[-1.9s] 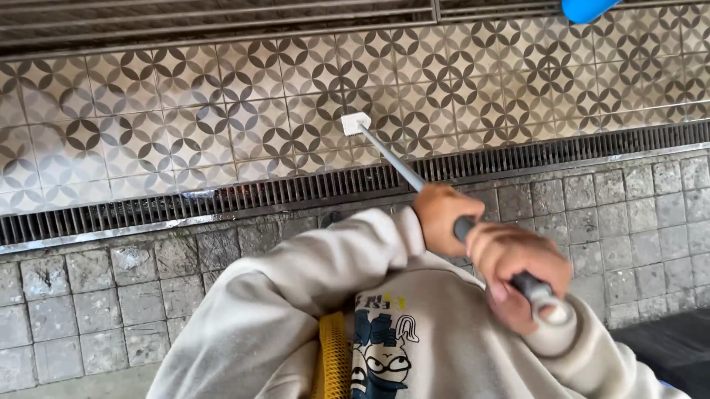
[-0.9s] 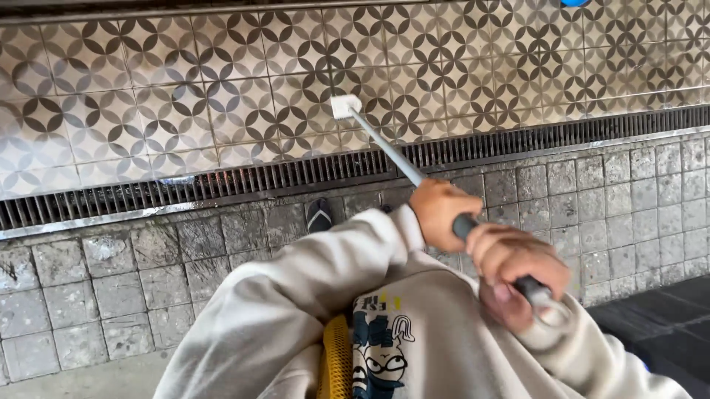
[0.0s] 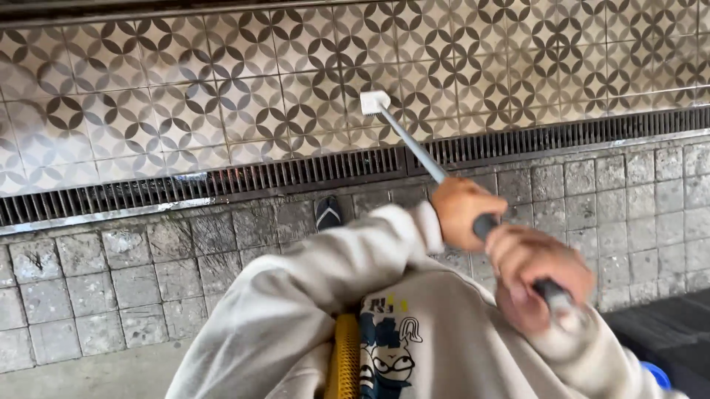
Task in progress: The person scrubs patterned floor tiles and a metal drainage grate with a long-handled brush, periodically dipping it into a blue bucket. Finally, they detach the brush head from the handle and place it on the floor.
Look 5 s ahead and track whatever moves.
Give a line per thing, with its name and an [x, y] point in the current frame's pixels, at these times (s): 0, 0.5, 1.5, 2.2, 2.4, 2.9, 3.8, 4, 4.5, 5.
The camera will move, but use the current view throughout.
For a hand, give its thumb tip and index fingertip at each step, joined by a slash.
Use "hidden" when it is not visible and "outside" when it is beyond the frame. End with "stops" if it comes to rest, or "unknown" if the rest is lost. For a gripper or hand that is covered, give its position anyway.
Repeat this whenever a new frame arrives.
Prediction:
long grey brush handle: [438, 175] [442, 161] [439, 138] [446, 191] [452, 159] [450, 161] [451, 158] [446, 197] [426, 195] [377, 179]
white scrub brush head: [374, 102] [374, 91] [384, 65] [383, 125] [378, 95] [372, 91] [377, 88] [370, 129] [349, 122] [301, 104]
left hand: [495, 233]/[484, 216] [494, 216]/[487, 203] [487, 202]/[480, 188] [503, 253]/[491, 235] [516, 214]/[501, 199] [510, 220]/[499, 202] [503, 217]/[492, 200] [506, 251]/[494, 234] [487, 249]/[472, 234] [446, 236]/[431, 223]
right hand: [510, 279]/[519, 281] [534, 267]/[527, 259] [504, 233]/[504, 238] [534, 302]/[541, 302] [550, 252]/[551, 251] [553, 254]/[549, 255] [549, 251]/[547, 251] [563, 309]/[566, 308] [520, 313]/[527, 310] [445, 295]/[453, 299]

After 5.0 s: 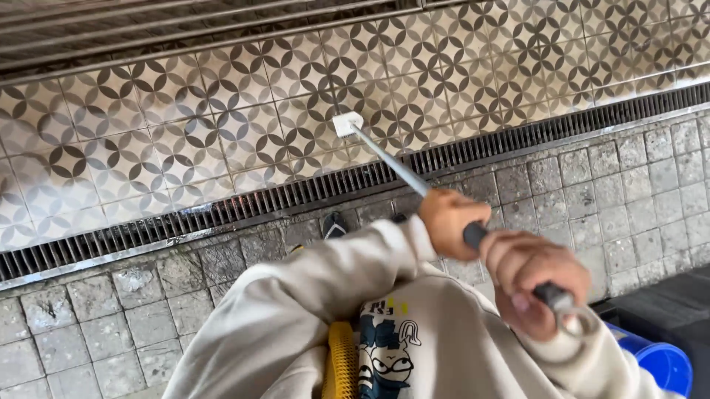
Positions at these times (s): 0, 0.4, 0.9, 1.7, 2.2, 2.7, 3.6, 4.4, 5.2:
long grey brush handle: [423, 188] [430, 195] [434, 156] [448, 148] [470, 172] [472, 184] [553, 145] outside outside
white scrub brush head: [347, 124] [351, 122] [361, 91] [410, 57] [438, 80] [437, 122] [528, 71] outside outside
left hand: [490, 238]/[473, 227] [499, 256]/[483, 244] [499, 217]/[487, 198] [460, 200]/[460, 187] [481, 226]/[475, 213] [481, 230]/[477, 217] [542, 189]/[527, 182] outside/[705, 60] [689, 41]/[684, 38]
right hand: [515, 291]/[522, 295] [519, 305]/[526, 310] [528, 253]/[528, 254] [495, 237]/[507, 238] [522, 265]/[539, 262] [546, 262]/[556, 264] [680, 260]/[684, 260] outside outside

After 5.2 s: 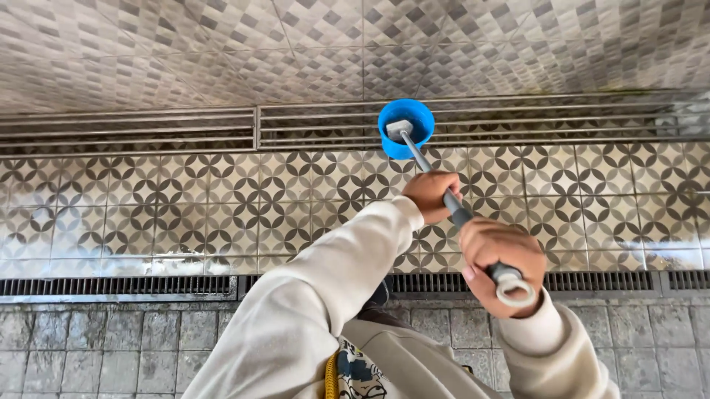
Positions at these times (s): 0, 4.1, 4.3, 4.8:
long grey brush handle: [428, 172] [471, 271] [458, 270] [416, 249]
white scrub brush head: [398, 130] [334, 216] stops
left hand: [457, 195]/[450, 192] [435, 268]/[425, 237] [440, 272]/[437, 263] [370, 253]/[360, 239]

